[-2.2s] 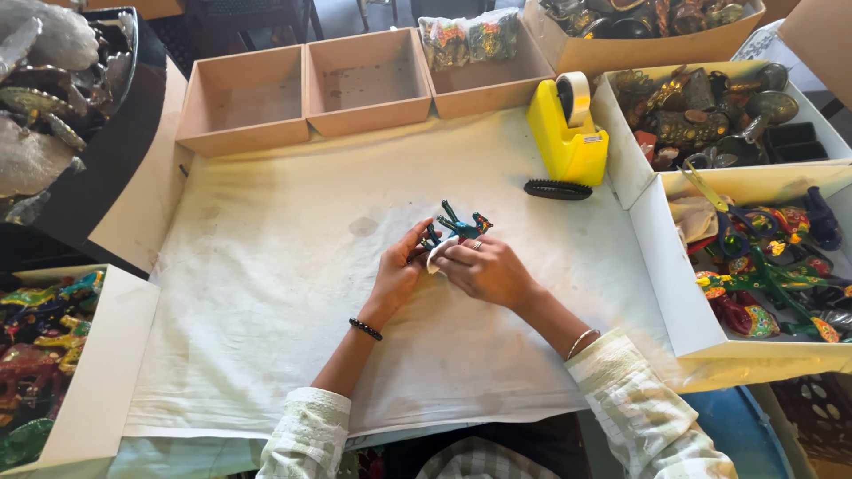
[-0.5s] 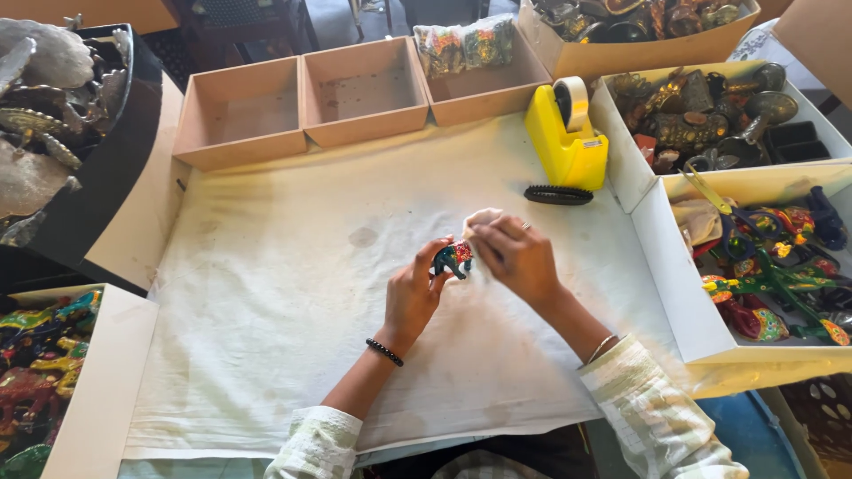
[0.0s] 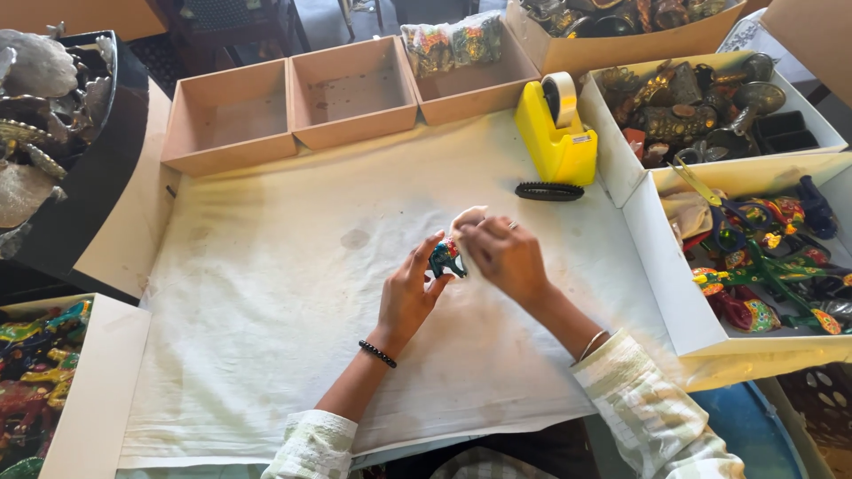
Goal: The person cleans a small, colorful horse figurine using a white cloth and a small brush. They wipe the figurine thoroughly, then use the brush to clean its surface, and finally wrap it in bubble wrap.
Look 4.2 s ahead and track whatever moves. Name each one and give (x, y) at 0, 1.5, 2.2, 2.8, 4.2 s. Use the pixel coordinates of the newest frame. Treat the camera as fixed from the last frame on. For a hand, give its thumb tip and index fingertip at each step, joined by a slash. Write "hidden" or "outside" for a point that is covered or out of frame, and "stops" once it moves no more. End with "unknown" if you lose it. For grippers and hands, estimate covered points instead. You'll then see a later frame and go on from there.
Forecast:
small white cloth: (466, 221) (461, 219) (440, 233) (470, 257) (464, 245)
left hand: (454, 277)/(438, 232) (461, 295)/(444, 236) (465, 295)/(444, 228) stops
right hand: (464, 242)/(462, 231) (485, 235)/(474, 226) (461, 252)/(452, 238) (481, 239)/(471, 225) (487, 236)/(464, 223)

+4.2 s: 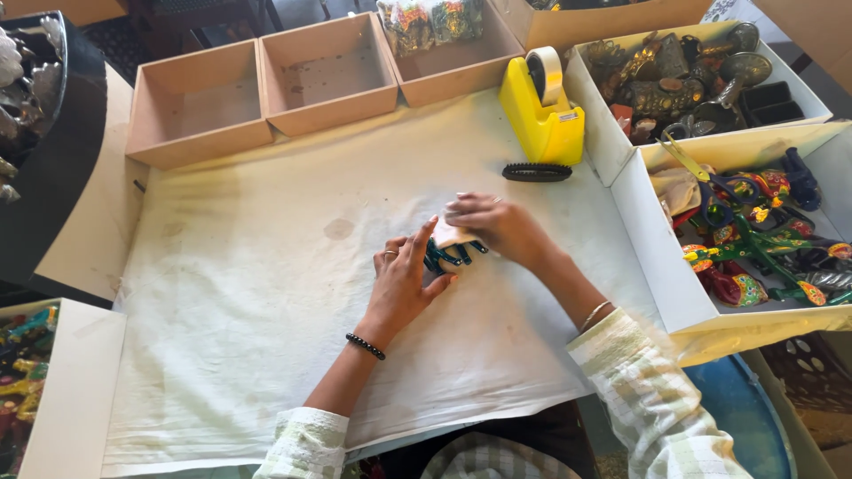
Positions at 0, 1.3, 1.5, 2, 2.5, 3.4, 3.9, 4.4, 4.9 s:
teal painted horse figurine: (445, 255) (443, 225) (441, 228) (447, 226) (450, 229) (446, 223) (442, 246) stops
small white cloth: (451, 234) (429, 252) (433, 238) (430, 243) (433, 250) (434, 248) (448, 216) (442, 210) (450, 223)
left hand: (454, 280)/(433, 219) (426, 250)/(419, 255) (436, 257)/(420, 232) (426, 247)/(419, 230) (441, 263)/(431, 242) (436, 269)/(435, 238) (448, 274)/(438, 236) (446, 273)/(438, 242) (449, 274)/(443, 241)
right hand: (475, 223)/(451, 211) (445, 263)/(426, 234) (436, 269)/(428, 227) (439, 261)/(439, 250) (441, 270)/(427, 240) (449, 261)/(453, 258) (455, 237)/(449, 218) (461, 228)/(454, 218) (456, 246)/(451, 226)

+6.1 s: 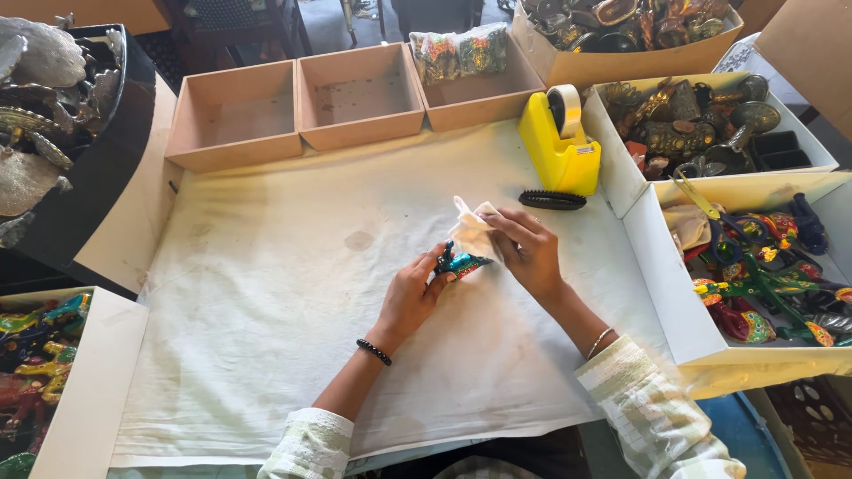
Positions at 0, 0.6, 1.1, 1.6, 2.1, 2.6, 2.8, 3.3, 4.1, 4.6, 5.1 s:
teal painted horse figurine: (459, 263) (441, 260) (444, 261) (445, 256) (447, 255) (451, 257) (452, 257) (456, 259) (446, 249) (451, 248) (448, 259)
small white cloth: (473, 230) (457, 252) (465, 258) (468, 247) (478, 251) (472, 242) (476, 239) (470, 236) (440, 256) (443, 253) (463, 252)
right hand: (495, 233)/(486, 214) (473, 267)/(460, 239) (470, 282)/(461, 253) (481, 256)/(474, 241) (492, 250)/(477, 235) (487, 254)/(471, 237) (481, 245)/(477, 231) (472, 245)/(468, 232) (453, 258)/(450, 250) (453, 259)/(453, 257) (475, 247)/(467, 240)

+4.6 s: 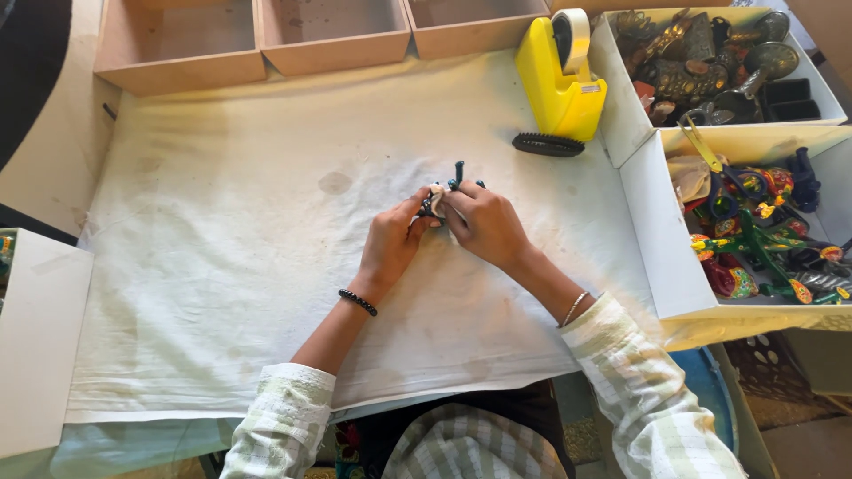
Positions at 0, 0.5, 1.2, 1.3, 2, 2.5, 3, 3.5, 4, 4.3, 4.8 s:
teal painted horse figurine: (446, 194) (442, 206) (454, 205) (456, 207) (456, 194) (455, 207) (445, 197) (443, 208) (423, 191) (411, 188) (432, 203)
small white cloth: (437, 200) (458, 199) (462, 167) (467, 175) (438, 204) (456, 221) (445, 225) (465, 211) (457, 207) (442, 196) (453, 217)
left hand: (431, 217)/(428, 183) (439, 220)/(433, 185) (437, 221)/(434, 189) (438, 221)/(440, 190) (437, 218)/(437, 186) (452, 239)/(444, 201) (449, 246)/(436, 200) (429, 214)/(424, 184) (411, 204)/(421, 184) (418, 207)/(414, 184) (439, 228)/(423, 180)
right hand: (448, 207)/(447, 204) (472, 194)/(463, 185) (485, 171)/(487, 154) (474, 188)/(476, 172) (455, 217)/(445, 197) (462, 223)/(457, 218) (448, 220)/(448, 234) (467, 209)/(454, 215) (454, 220)/(450, 217) (452, 216)/(443, 191) (463, 220)/(456, 202)

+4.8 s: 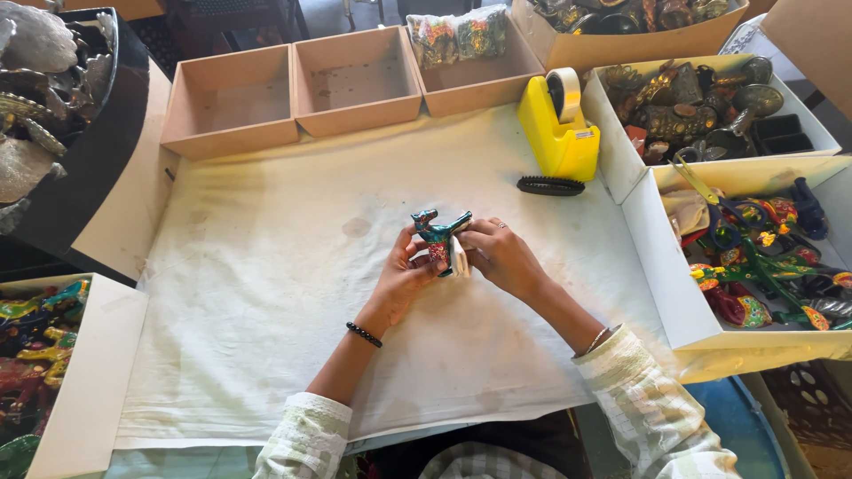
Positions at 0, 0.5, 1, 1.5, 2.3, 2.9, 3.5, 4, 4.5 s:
teal painted horse figurine: (438, 242) (426, 240) (447, 252) (441, 237) (423, 227) (447, 233) (440, 239) (427, 240) (429, 236)
small white cloth: (458, 254) (458, 224) (461, 243) (464, 229) (470, 213) (478, 218) (467, 215) (452, 233) (480, 186)
left hand: (444, 264)/(430, 222) (436, 256)/(426, 228) (450, 272)/(456, 241) (435, 253)/(427, 222) (429, 246)/(426, 225) (417, 240)/(442, 243) (440, 250)/(450, 237) (437, 251)/(442, 234) (431, 244)/(435, 232)
right hand: (467, 257)/(459, 240) (467, 242)/(460, 228) (475, 245)/(463, 233) (468, 248)/(461, 234) (487, 219)/(485, 204) (482, 222)/(475, 211) (479, 218)/(471, 205) (454, 248)/(453, 238) (493, 208)/(487, 200)

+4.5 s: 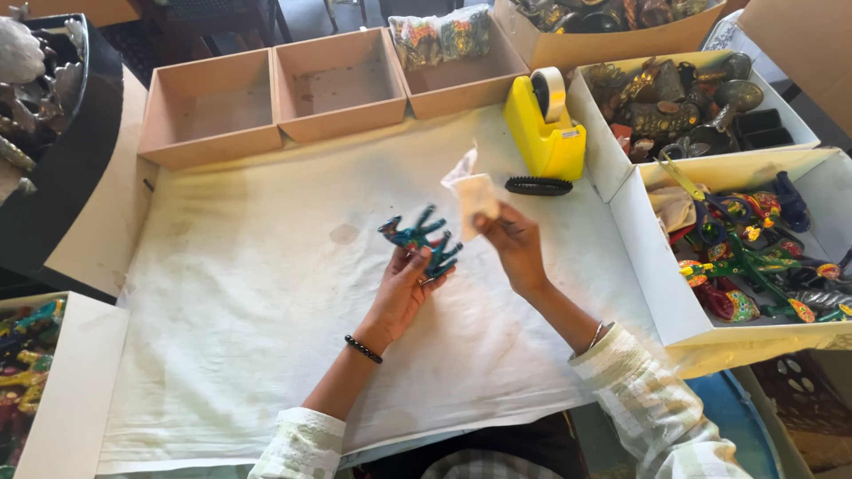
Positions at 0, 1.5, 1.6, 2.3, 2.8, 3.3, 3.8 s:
teal painted horse figurine: (419, 243) (446, 261) (443, 260) (472, 306) (449, 271) (444, 265) (434, 253)
small white cloth: (470, 193) (479, 228) (476, 227) (460, 260) (440, 251) (459, 232) (443, 268)
left hand: (422, 251)/(426, 239) (461, 275)/(458, 256) (457, 272)/(452, 260) (457, 295)/(472, 284) (432, 277)/(443, 245) (446, 292)/(435, 258) (456, 291)/(429, 233)
right hand: (483, 214)/(478, 206) (494, 206)/(481, 206) (511, 197)/(491, 191) (465, 233)/(453, 241) (467, 253)/(439, 228) (483, 230)/(462, 220) (453, 268)/(446, 256)

